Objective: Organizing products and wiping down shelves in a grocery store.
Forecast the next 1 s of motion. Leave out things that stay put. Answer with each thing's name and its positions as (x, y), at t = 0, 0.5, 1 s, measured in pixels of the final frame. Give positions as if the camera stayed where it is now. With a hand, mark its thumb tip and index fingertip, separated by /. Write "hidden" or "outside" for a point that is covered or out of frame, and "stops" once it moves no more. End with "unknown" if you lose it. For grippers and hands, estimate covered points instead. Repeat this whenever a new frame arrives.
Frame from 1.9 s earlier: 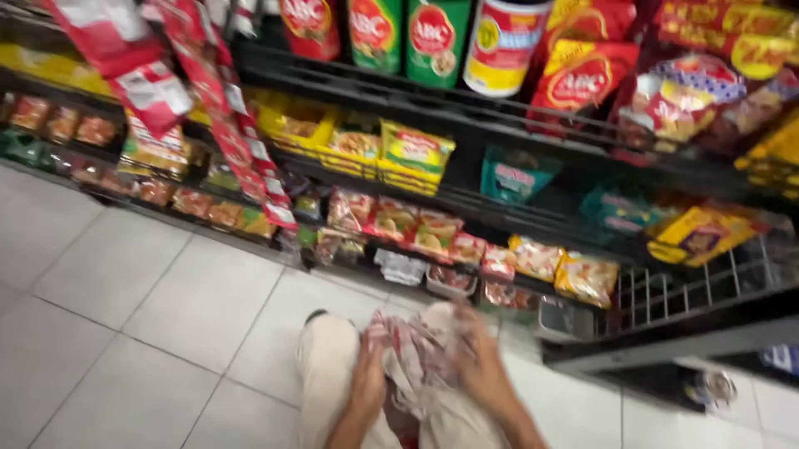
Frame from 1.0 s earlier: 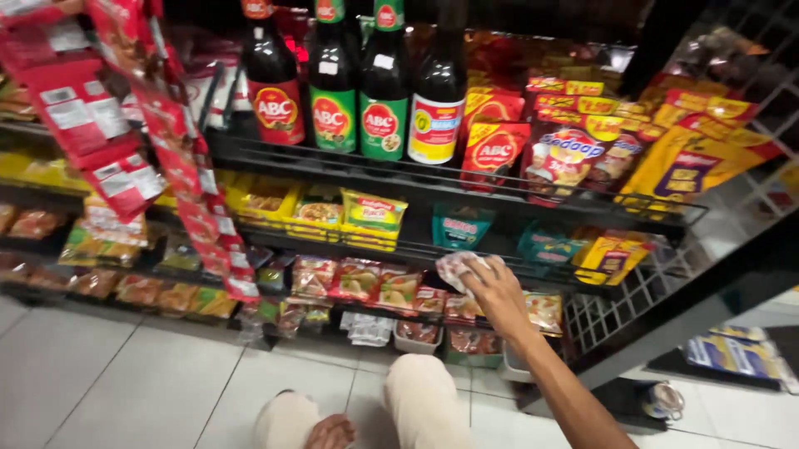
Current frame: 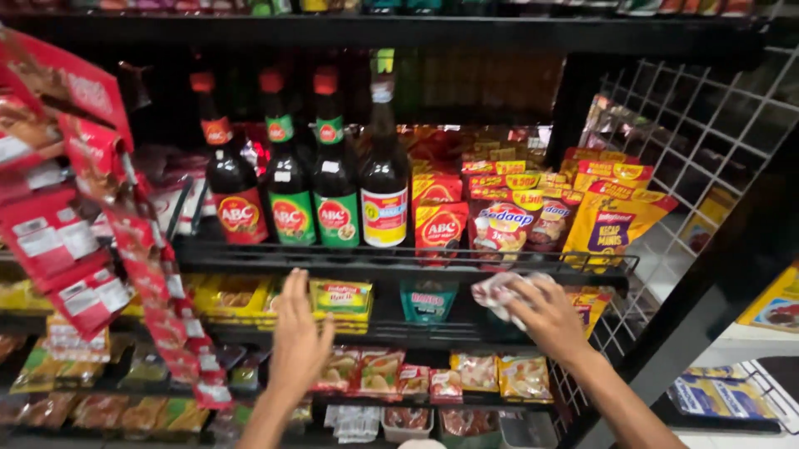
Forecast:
red and white checked cloth: (502, 294) (426, 265) (585, 287)
left hand: (329, 314)/(298, 272) (305, 274)/(288, 233) (306, 261)/(297, 224)
right hand: (514, 317)/(502, 297) (445, 285)/(435, 270) (590, 320)/(594, 289)

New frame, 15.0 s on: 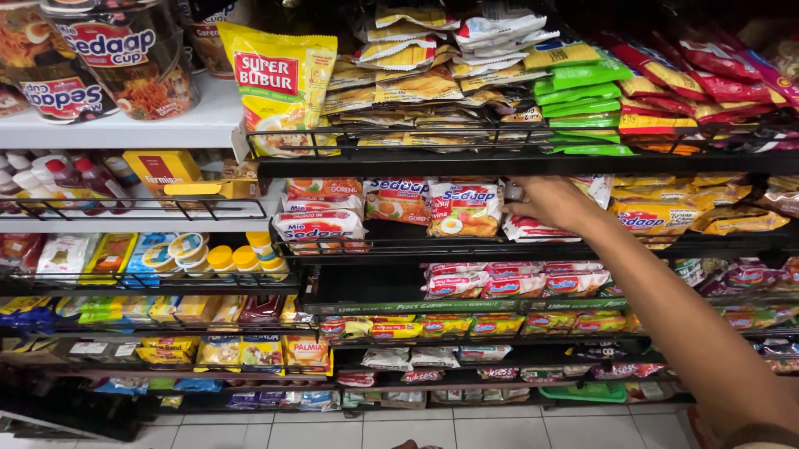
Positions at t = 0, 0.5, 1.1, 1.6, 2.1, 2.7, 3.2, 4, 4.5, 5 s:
red and white checked cloth: hidden hidden (415, 423) (417, 317) (434, 313) (442, 315) (431, 293) (429, 305) (441, 318) (442, 319)
white Mie Sedaap noodle packet: (463, 208) (463, 208) (470, 215) (481, 218) (485, 218) (477, 221) (480, 206) (477, 198) (473, 205) (473, 205)
white Mie Sedaap noodle packet: (589, 192) (589, 192) (589, 192) (589, 192) (589, 192) (589, 192) (589, 192) (589, 192) (565, 191) (554, 209)
right hand: (507, 210)/(511, 179) (492, 211)/(495, 179) (488, 214)/(487, 189) (503, 194)/(499, 193) (497, 155)/(498, 133) (486, 232)/(493, 169) (497, 212)/(515, 182) (481, 217)/(490, 167) (574, 202)/(597, 162) (569, 220)/(578, 180)

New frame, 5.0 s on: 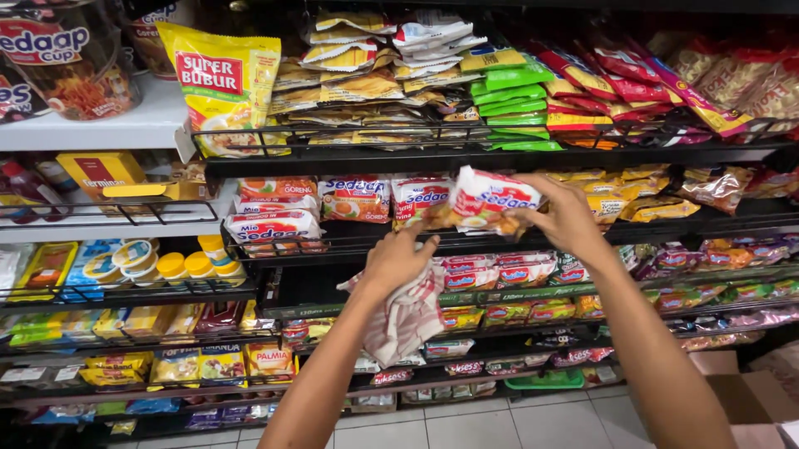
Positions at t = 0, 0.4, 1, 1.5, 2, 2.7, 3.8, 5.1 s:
red and white checked cloth: (402, 314) (370, 326) (387, 309) (385, 283) (361, 271) (360, 279) (428, 315) (457, 336)
white Mie Sedaap noodle packet: (493, 202) (482, 173) (435, 201) (430, 204) (429, 203) (433, 211) stops
white Mie Sedaap noodle packet: (490, 221) (490, 221) (490, 221) (490, 221) (490, 221) (490, 221) (490, 221) (526, 193)
left hand: (437, 240)/(424, 221) (389, 247)/(386, 222) (393, 241)/(377, 197) (408, 222)/(401, 182) (405, 220)/(402, 186) (404, 231)/(404, 204) (468, 270)/(479, 223) (501, 271)/(470, 219)
right hand: (509, 213)/(515, 176) (507, 186)/(510, 155) (455, 200)/(462, 174) (458, 203)/(442, 179) (458, 207)/(442, 185) (468, 226)/(461, 190) (505, 174)/(509, 159) (540, 197)/(538, 172)

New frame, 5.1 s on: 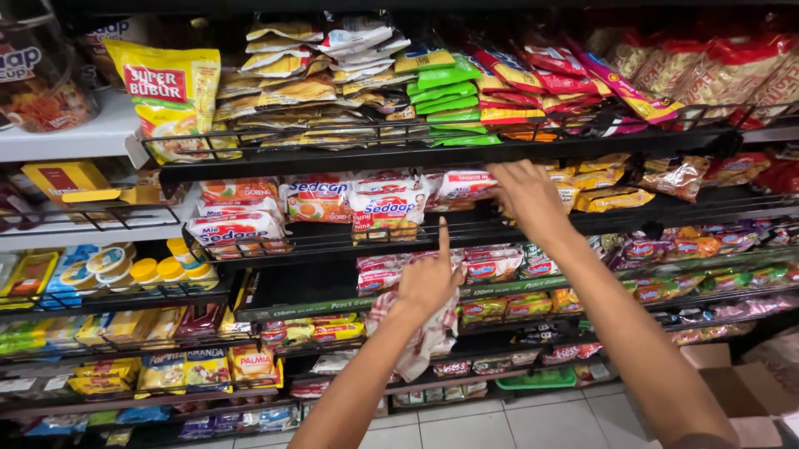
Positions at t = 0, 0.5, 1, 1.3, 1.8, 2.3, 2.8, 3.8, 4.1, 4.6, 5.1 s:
red and white checked cloth: (422, 331) (430, 316) (417, 313) (419, 312) (429, 314) (430, 310) (429, 317) (422, 347) (364, 369) (273, 396) (212, 398)
white Mie Sedaap noodle packet: (467, 187) (456, 206) (458, 212) (463, 209) (463, 209) (463, 209) (463, 209) (451, 211) (441, 214) (444, 206) (444, 206)
white and orange Sedaap noodle packet: (317, 200) (317, 200) (317, 200) (317, 200) (317, 200) (317, 200) (317, 200) (317, 200) (317, 200) (297, 185) (301, 197)
left hand: (464, 266)/(433, 217) (446, 231)/(422, 202) (445, 244)/(420, 196) (444, 250)/(418, 195) (447, 240)/(412, 196) (448, 246)/(412, 199) (446, 253)/(414, 203) (438, 281)/(412, 234) (371, 301)/(369, 288) (272, 326)/(281, 321) (226, 332)/(238, 328)
right hand: (493, 193)/(490, 169) (476, 207)/(470, 187) (471, 181)/(483, 182) (443, 177)/(451, 160) (450, 178)/(455, 168) (464, 170)/(463, 159) (466, 165)/(464, 158) (443, 223)/(443, 175) (431, 223)/(446, 178) (252, 193)/(274, 174) (280, 178)/(292, 188)

